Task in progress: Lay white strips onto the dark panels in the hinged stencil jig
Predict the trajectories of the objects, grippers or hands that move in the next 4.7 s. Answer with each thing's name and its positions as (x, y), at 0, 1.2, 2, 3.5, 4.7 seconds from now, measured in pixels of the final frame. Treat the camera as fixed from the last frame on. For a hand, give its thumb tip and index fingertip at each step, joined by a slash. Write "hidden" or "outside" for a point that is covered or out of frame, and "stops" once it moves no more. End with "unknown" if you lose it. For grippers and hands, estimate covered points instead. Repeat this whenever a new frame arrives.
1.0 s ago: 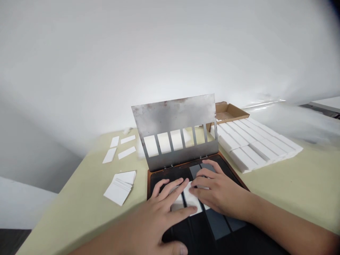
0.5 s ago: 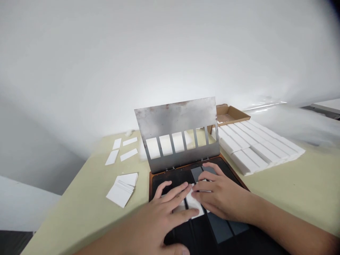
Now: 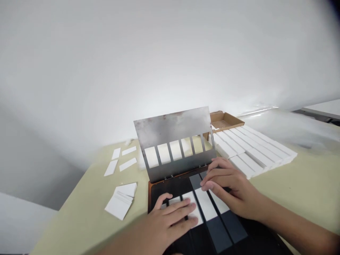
translucent film strip: (218, 234) (210, 212) (211, 215) (217, 227) (220, 230)
left hand: outside/(204, 224) (208, 228)/(208, 212) (209, 222)/(207, 209) (210, 240)/(212, 224) (213, 251)/(214, 229)
right hand: (206, 186)/(205, 196) (213, 218)/(199, 193) (210, 214)/(198, 189) (209, 206)/(198, 190) (212, 214)/(202, 197)

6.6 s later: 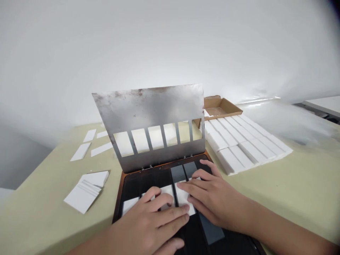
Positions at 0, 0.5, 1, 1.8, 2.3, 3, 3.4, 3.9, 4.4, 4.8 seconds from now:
translucent film strip: (186, 206) (186, 207) (186, 206) (182, 196) (184, 200) (183, 200) (184, 202) hidden hidden hidden
left hand: (185, 238)/(192, 219) (180, 224)/(186, 209) (183, 232)/(189, 214) (183, 233)/(187, 215) (177, 223)/(185, 213) (176, 224)/(186, 215) (184, 231)/(186, 224) (198, 208)/(202, 194) stops
right hand: (191, 199)/(178, 187) (187, 210)/(177, 189) (189, 197)/(177, 188) (185, 194)/(179, 185) (187, 194)/(182, 195) (188, 206)/(194, 212) (206, 185)/(195, 174) (217, 187)/(201, 177) (212, 232)/(193, 185) (209, 197)/(196, 179)

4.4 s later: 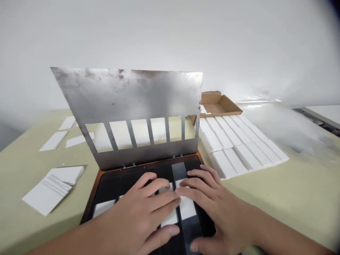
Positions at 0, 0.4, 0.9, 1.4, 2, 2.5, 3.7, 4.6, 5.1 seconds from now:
translucent film strip: (192, 232) (192, 232) (192, 232) (192, 232) (193, 232) (194, 227) (196, 237) (196, 225) (189, 208)
left hand: (179, 223)/(184, 204) (179, 223)/(186, 205) (175, 215)/(182, 204) (173, 216)/(181, 207) (178, 222)/(182, 209) (174, 243)/(181, 236) outside/(189, 241) outside/(191, 235) (180, 247)/(188, 220)
right hand: (193, 249)/(178, 193) (194, 206)/(183, 186) (208, 196)/(186, 180) (207, 195)/(186, 182) (190, 222)/(180, 186) (191, 215)/(180, 186) (193, 216)/(186, 198) (198, 204)/(182, 188) (189, 226)/(181, 185)

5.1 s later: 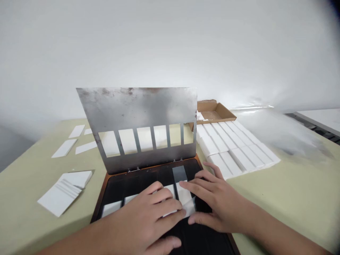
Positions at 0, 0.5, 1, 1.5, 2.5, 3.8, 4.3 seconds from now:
left hand: (182, 241)/(188, 217) (185, 248)/(192, 226) (186, 242)/(193, 215) (181, 236)/(191, 208) (181, 239)/(190, 212) stops
right hand: (190, 223)/(181, 186) (192, 203)/(181, 184) (196, 196)/(181, 185) (190, 202)/(182, 182) (185, 198)/(186, 184) (187, 211)/(187, 183) (188, 211)/(186, 183)

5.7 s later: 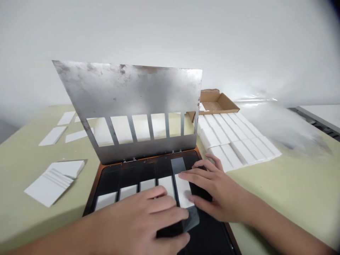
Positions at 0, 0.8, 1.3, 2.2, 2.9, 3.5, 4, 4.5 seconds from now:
translucent film strip: (191, 219) (193, 225) stops
left hand: (180, 242)/(190, 234) (179, 252)/(188, 235) (178, 252)/(187, 235) outside/(187, 235) stops
right hand: (192, 195)/(179, 177) (194, 207)/(179, 177) (194, 207)/(179, 178) (193, 206)/(179, 178) stops

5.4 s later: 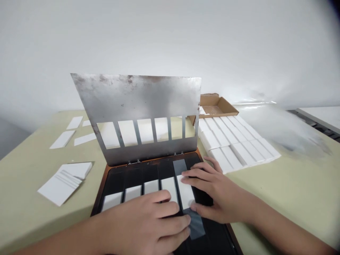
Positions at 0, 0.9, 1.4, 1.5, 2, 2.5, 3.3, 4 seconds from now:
translucent film strip: (196, 225) (197, 221) (191, 201) (189, 201) (188, 198) stops
left hand: outside/(189, 231) (182, 254)/(190, 224) (183, 233)/(188, 211) (182, 224)/(187, 207) (184, 243)/(192, 221) (185, 233)/(189, 208) (182, 213)/(185, 192) (182, 215)/(186, 193)
right hand: (193, 208)/(181, 183) (193, 206)/(182, 183) (190, 211)/(181, 184) (191, 207)/(181, 185) (192, 196)/(182, 184) (195, 188)/(182, 184) (187, 199)/(182, 183) (190, 201)/(182, 185)

